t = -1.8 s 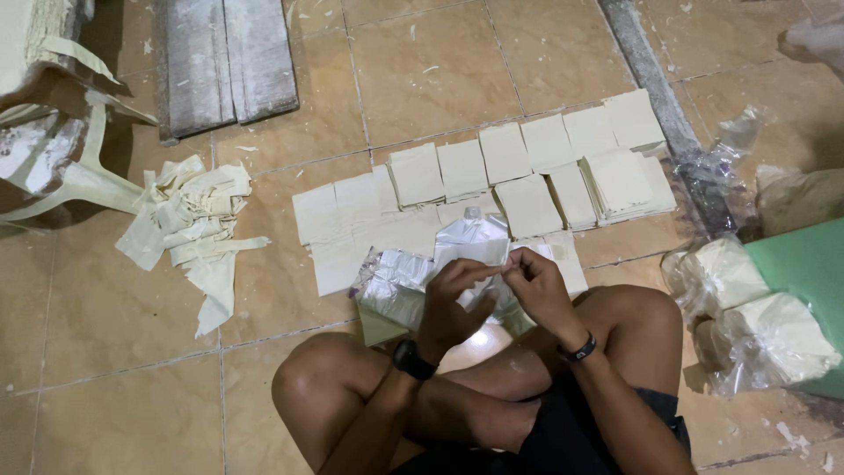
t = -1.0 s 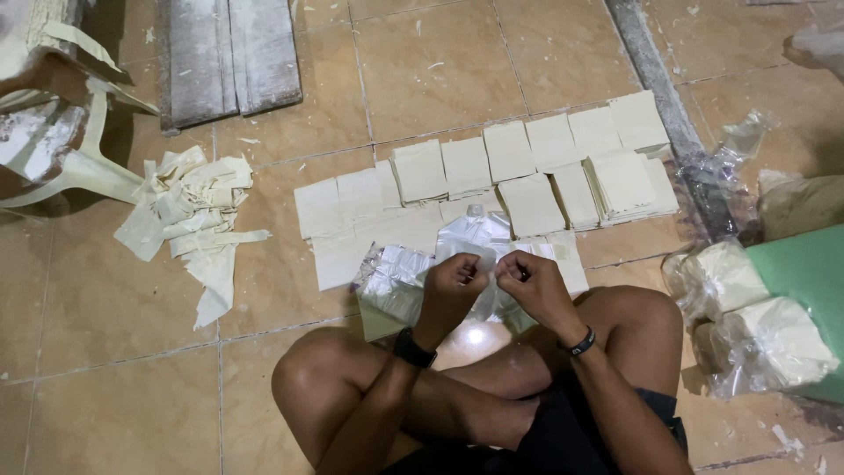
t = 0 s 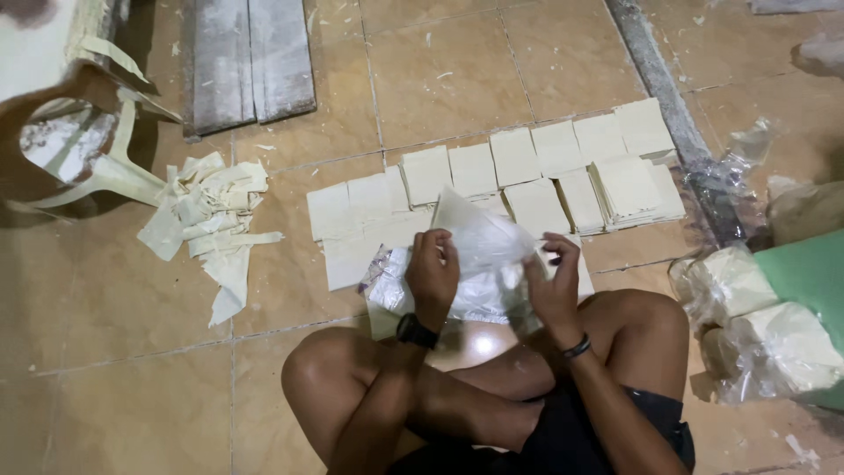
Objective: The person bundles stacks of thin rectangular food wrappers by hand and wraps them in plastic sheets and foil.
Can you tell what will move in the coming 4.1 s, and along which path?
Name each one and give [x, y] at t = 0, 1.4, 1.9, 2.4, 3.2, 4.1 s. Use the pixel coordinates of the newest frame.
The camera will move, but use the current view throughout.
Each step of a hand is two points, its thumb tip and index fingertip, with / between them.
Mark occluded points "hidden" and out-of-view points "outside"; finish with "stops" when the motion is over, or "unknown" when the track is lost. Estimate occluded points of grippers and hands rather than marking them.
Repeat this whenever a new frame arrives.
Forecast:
clear plastic bag: [485, 240] [487, 251] [465, 262] [464, 252] [464, 252] [479, 248]
stack of cream food wrappers: [350, 263] [350, 263] [350, 263] [334, 259] [335, 259] [435, 288]
pile of shiny plastic bags: [442, 280] [442, 280] [396, 285] [406, 282] [440, 276] [440, 276]
left hand: [448, 247]/[448, 236] [436, 262]/[442, 252] [363, 266]/[344, 253] [334, 272]/[313, 278] [323, 232]/[327, 249] [445, 286]/[432, 279]
right hand: [532, 259]/[541, 250] [470, 276]/[461, 243] [393, 295]/[396, 290] [348, 297]/[340, 267] [350, 293]/[344, 257] [479, 249]/[430, 269]

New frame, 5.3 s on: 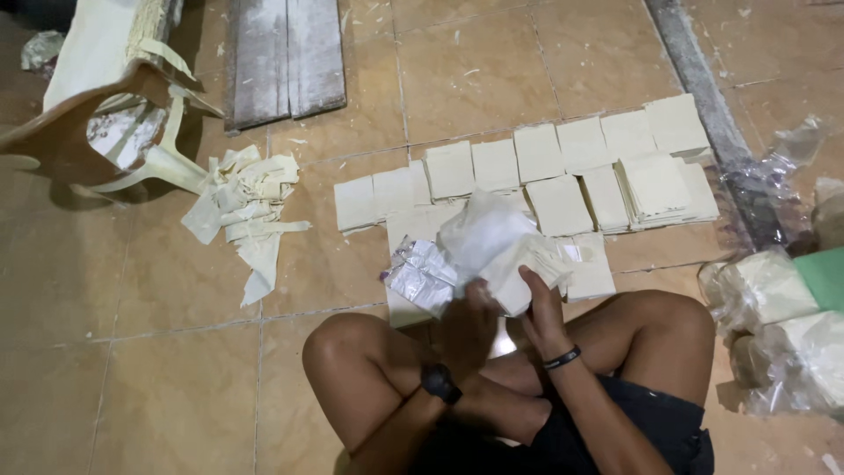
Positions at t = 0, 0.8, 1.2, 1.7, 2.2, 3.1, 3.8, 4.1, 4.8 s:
clear plastic bag: [498, 240] [502, 264] [528, 261] [517, 264] [507, 262] [538, 274] [516, 264] stops
stack of cream food wrappers: [518, 274] [497, 277] [520, 270] [504, 256] [502, 258] [543, 273] [522, 270] [519, 272] [528, 269]
left hand: [492, 299]/[483, 284] [566, 265]/[563, 271] [545, 318]/[495, 290] [519, 341]/[516, 335] [508, 316]/[502, 314] [526, 229]/[530, 217] [508, 225]/[511, 213] [509, 229]/[498, 227] [535, 232]/[538, 235]
right hand: [521, 264]/[518, 263] [508, 270]/[513, 270] [530, 276]/[529, 263] [485, 247]/[530, 238] [521, 242]/[513, 244] [565, 282]/[561, 294] [540, 232]/[533, 212] [532, 230]/[536, 220] [538, 233]/[546, 225]

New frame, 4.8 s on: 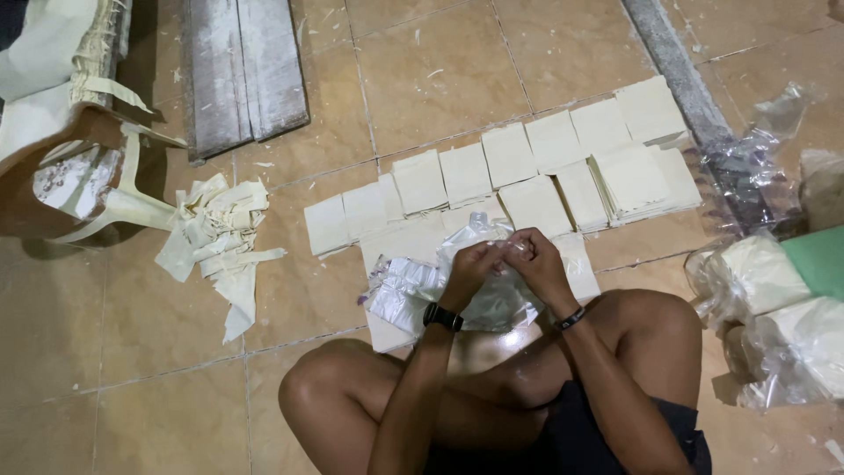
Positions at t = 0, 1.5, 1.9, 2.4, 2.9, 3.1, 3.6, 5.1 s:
stack of cream food wrappers: [496, 290] [497, 293] [492, 294] [492, 301] [497, 297] [500, 302] [511, 303] [504, 303]
left hand: [501, 248]/[506, 251] [485, 264]/[474, 280] [469, 298]/[460, 311] [486, 255]/[490, 260] [493, 268]/[499, 272] [496, 266]/[506, 270] [496, 269]/[508, 266] [495, 271]/[490, 279]
right hand: [504, 251]/[512, 241] [513, 247]/[510, 252] [531, 241]/[531, 251] [506, 262]/[501, 270] [513, 257]/[506, 247] [502, 275]/[496, 259] [509, 275]/[500, 247] [511, 260]/[510, 258]

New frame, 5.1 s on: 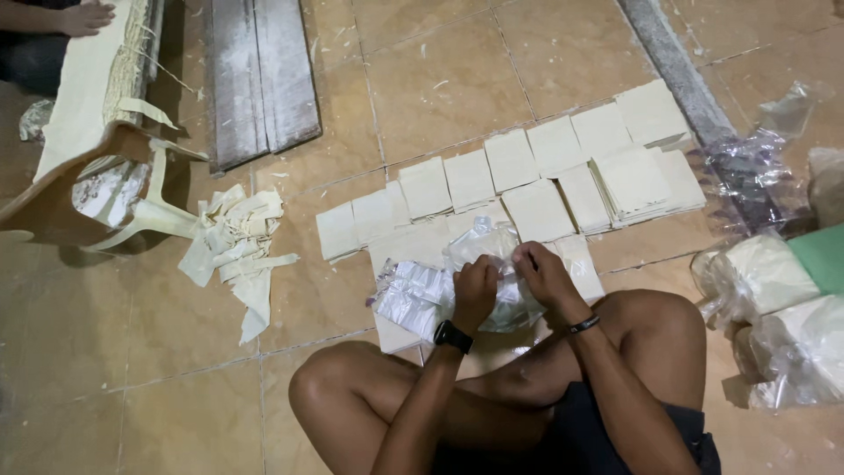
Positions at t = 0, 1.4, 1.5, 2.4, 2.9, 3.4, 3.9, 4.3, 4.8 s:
clear plastic bag: [504, 284] [504, 280] [504, 281] [505, 293] [503, 294] [502, 282] [482, 261] [488, 260] [574, 293]
stack of cream food wrappers: [506, 301] hidden hidden [505, 305] [505, 306] [504, 295] [483, 261] [488, 256] [576, 286]
left hand: [498, 269]/[493, 278] [518, 299]/[515, 285] [514, 302]/[509, 287] [503, 276]/[499, 274] [499, 271]/[492, 280] [492, 283]/[479, 271] [492, 258]/[456, 257] [494, 258]/[459, 254] [611, 273]/[590, 261]
right hand: [512, 258]/[511, 256] [504, 299]/[507, 295] [502, 287]/[505, 292] [509, 274]/[506, 276] [503, 275]/[502, 275] [511, 264]/[524, 257] [487, 246]/[520, 245] [488, 251]/[523, 238] [594, 262]/[594, 269]

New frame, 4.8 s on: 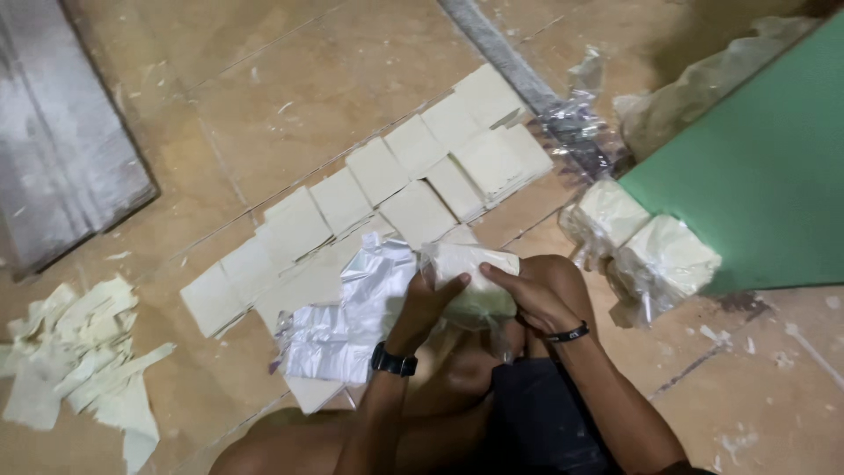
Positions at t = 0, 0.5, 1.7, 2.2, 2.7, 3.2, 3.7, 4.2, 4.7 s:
clear plastic bag: [472, 284] [568, 260] [619, 211] [628, 219] [612, 216] stops
stack of cream food wrappers: [472, 277] [572, 252] [627, 201] [637, 211] [621, 209] stops
clear plastic bag: hidden hidden hidden hidden hidden hidden hidden [367, 299] [335, 287]
pile of shiny plastic bags: [350, 317] [350, 317] [350, 317] [350, 317] [350, 317] [354, 309] [348, 314] [335, 324] [301, 334]
left hand: [484, 273]/[466, 263] [568, 225]/[537, 222] [619, 201]/[606, 169] [606, 208]/[581, 183] [431, 284]/[420, 266] [288, 355]/[248, 353] [306, 347]/[268, 350] [294, 333]/[268, 322] [349, 347]/[334, 343]
right hand: [470, 262]/[477, 263] [582, 240]/[576, 228] [624, 232]/[637, 222] [678, 264]/[720, 250] [554, 283]/[572, 271] [349, 375]/[336, 346] [342, 371]/[347, 306] [382, 337]/[354, 320] [379, 305]/[379, 301]

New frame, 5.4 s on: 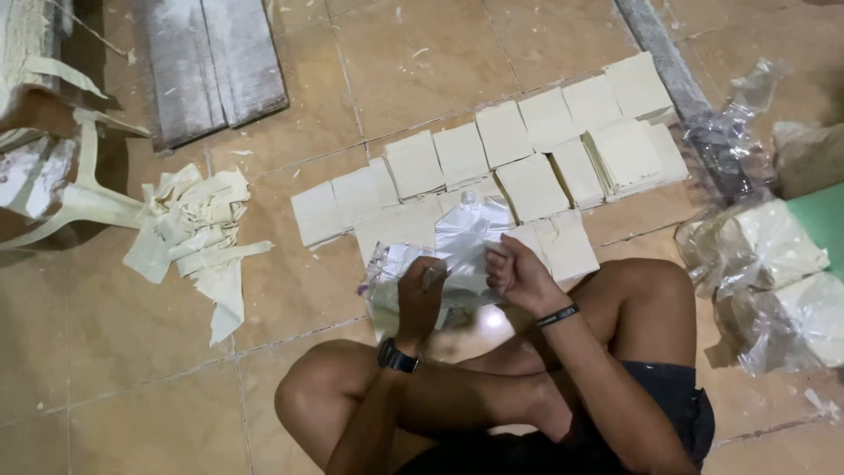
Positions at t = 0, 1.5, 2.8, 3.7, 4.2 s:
clear plastic bag: [464, 270] [469, 313] [466, 288] [463, 294] [467, 296]
left hand: [447, 271]/[445, 273] [449, 268]/[453, 284] [467, 274]/[460, 281] [454, 278]/[458, 275] [460, 283]/[466, 277]
right hand: [500, 234]/[497, 257] [476, 269]/[468, 282] [477, 254]/[472, 266] [479, 266]/[467, 262] [473, 269]/[471, 266]

